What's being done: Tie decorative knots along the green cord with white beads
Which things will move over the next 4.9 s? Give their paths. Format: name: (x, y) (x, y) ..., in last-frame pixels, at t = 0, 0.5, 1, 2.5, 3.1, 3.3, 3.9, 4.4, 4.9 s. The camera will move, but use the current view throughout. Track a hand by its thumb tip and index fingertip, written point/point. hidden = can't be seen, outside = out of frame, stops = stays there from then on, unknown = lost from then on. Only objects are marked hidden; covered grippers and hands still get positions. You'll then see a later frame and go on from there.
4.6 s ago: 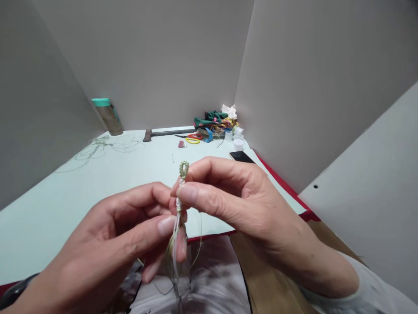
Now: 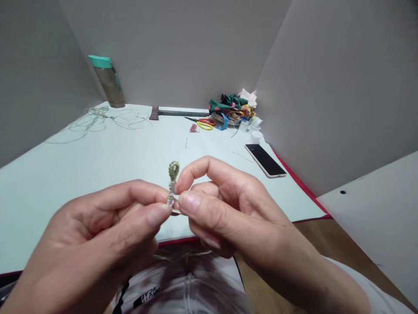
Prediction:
knotted green cord with white beads: (172, 188) (165, 176) (171, 177) (206, 142) (206, 123) (207, 120) (201, 121) (206, 123) (209, 121)
left hand: (175, 202)/(156, 217) (183, 200)/(173, 204) unknown
right hand: (175, 195)/(185, 198) (278, 249)/(309, 273) outside (205, 189)/(234, 186) (227, 142)/(233, 140) (227, 137)/(230, 126) (208, 156)/(202, 146) (206, 129)/(209, 137) (204, 133)/(215, 136)

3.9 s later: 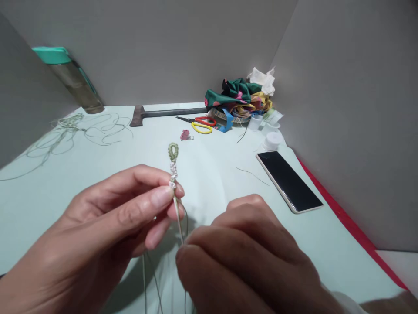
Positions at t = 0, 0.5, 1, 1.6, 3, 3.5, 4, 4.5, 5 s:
knotted green cord with white beads: (174, 173) (180, 186) (179, 200) (172, 201) (184, 192) (184, 193) (179, 190) (175, 181) (174, 169)
left hand: (164, 175)/(173, 168) (181, 206)/(165, 206) (176, 230)/(166, 222) (171, 221)/(177, 234) unknown
right hand: (183, 277)/(162, 274) (172, 220)/(185, 226) (158, 259)/(191, 260) (202, 230)/(207, 261) (164, 187)/(192, 196) (175, 187)/(189, 196) (174, 195)/(184, 199) (170, 175)/(176, 184) (169, 162)/(174, 171)

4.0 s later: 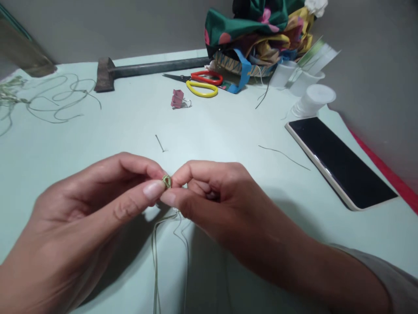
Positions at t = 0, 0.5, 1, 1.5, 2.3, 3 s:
knotted green cord with white beads: (169, 194) (162, 175) (159, 154) (159, 152) (154, 147) (167, 166)
left hand: (160, 185)/(155, 179) (151, 153)/(149, 168) (156, 132)/(152, 143) (158, 133)/(155, 141) (157, 134)/(154, 138) (145, 191)/(173, 180)
right hand: (161, 203)/(177, 216) (153, 165)/(164, 180) (149, 143)/(159, 158) (152, 144)/(160, 157) (163, 152)/(164, 156) (188, 179)/(188, 187)

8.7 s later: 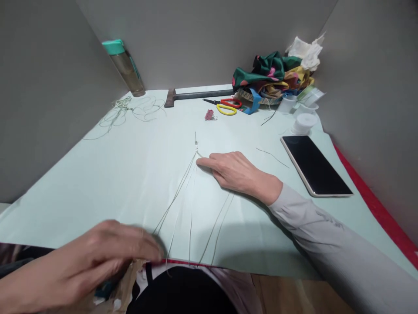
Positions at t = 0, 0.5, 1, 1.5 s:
left hand: (132, 244)/(166, 246) (162, 186)/(187, 174) (190, 149)/(189, 152) (190, 144)/(186, 150)
right hand: (216, 167)/(202, 168) (215, 168)/(198, 164) (207, 161)/(203, 163) (208, 164)/(208, 161)

